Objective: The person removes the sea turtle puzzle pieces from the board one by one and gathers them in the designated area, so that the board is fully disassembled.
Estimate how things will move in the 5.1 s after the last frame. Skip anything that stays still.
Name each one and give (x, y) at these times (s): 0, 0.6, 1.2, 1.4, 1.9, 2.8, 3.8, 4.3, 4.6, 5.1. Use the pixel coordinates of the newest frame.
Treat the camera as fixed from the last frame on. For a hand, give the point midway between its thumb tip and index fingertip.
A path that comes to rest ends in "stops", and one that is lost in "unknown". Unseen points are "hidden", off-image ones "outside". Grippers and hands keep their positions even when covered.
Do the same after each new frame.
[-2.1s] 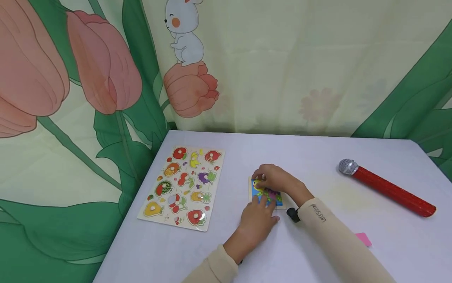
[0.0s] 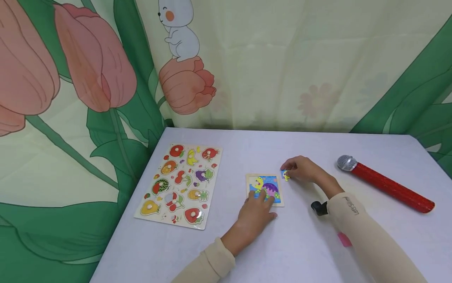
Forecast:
blue and yellow puzzle piece: (263, 180) (263, 180) (264, 179) (272, 170) (299, 172) (297, 175) hidden hidden hidden (298, 175)
blue corner puzzle piece with purple tip: (272, 180) (272, 180) (272, 180) (272, 180) (272, 180) (272, 180) (273, 179) (274, 179) (282, 173) (314, 171)
right hand: (287, 173) (266, 178) (262, 181) (275, 172) (300, 172) (299, 175) (273, 184) (277, 180) (285, 173) (316, 169)

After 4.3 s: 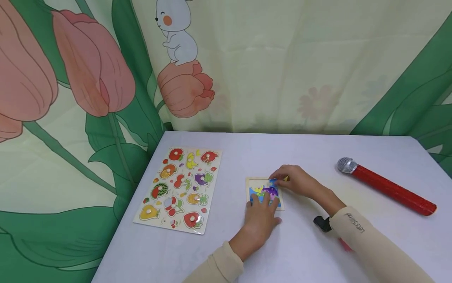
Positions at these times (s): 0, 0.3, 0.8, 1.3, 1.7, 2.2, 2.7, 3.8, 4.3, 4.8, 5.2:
blue corner puzzle piece with purple tip: (273, 182) (281, 176) (314, 173) (310, 177) stops
blue puzzle piece with yellow chin: (254, 192) (254, 192) (254, 192) (254, 192) (254, 192) (254, 192) (254, 192) (255, 192) (255, 191) (271, 183) (290, 190)
left hand: (282, 212) (282, 213) (281, 213) (281, 212) (282, 213) (281, 213) (282, 218) (284, 222) stops
right hand: (276, 183) (285, 176) (316, 171) (314, 175) (315, 175) (310, 176) (266, 187) (259, 192) (259, 192) (278, 181) (295, 188)

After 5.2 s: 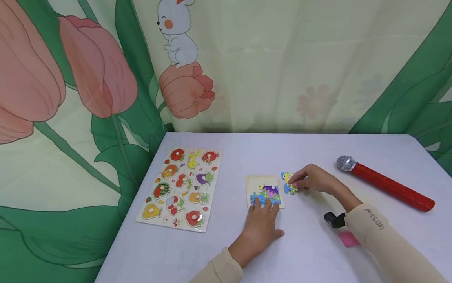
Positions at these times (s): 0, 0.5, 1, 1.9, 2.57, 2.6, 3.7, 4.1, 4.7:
yellow, green and purple puzzle piece: (265, 191) (265, 191) (265, 191) (265, 190) (272, 184) (275, 183) (302, 189) stops
right hand: (295, 187) (293, 188) (283, 186) (268, 189) (277, 179) (280, 178) (306, 188) (301, 187) (275, 190)

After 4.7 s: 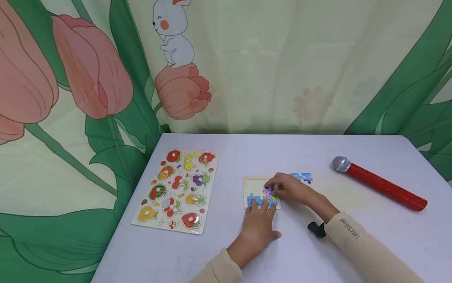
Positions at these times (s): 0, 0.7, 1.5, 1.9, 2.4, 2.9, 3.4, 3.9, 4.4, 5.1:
purple shell puzzle piece: (269, 191) (285, 186) (312, 189) stops
left hand: (281, 221) (281, 221) (281, 221) (281, 221) (278, 218) (255, 194) stops
right hand: (272, 191) (289, 185) (315, 189) (315, 189) (314, 189) (286, 190) (254, 199) stops

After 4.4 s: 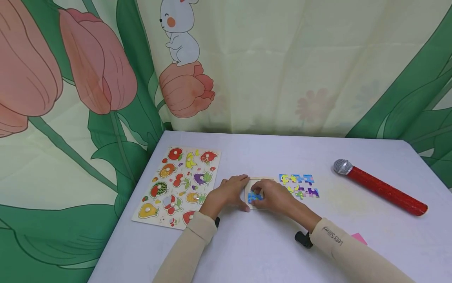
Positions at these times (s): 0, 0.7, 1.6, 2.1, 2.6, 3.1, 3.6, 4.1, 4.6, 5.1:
plain blue corner puzzle piece: (253, 197) (252, 196) (291, 203) (290, 204) hidden hidden hidden hidden hidden (290, 205)
blue puzzle piece with green flipper: (262, 201) (262, 201) (262, 201) (262, 201) (262, 201) (262, 201) (261, 200) (260, 200) (260, 200) (294, 196)
right hand: (254, 199) (254, 198) (293, 206) (292, 206) (271, 199) (266, 202) (265, 202) (266, 202) (268, 199) (300, 198)

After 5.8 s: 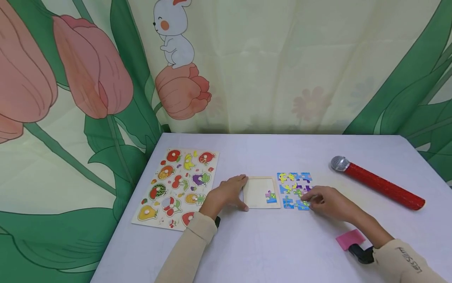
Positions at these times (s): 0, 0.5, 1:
right hand: (310, 206) (308, 202) (275, 198)

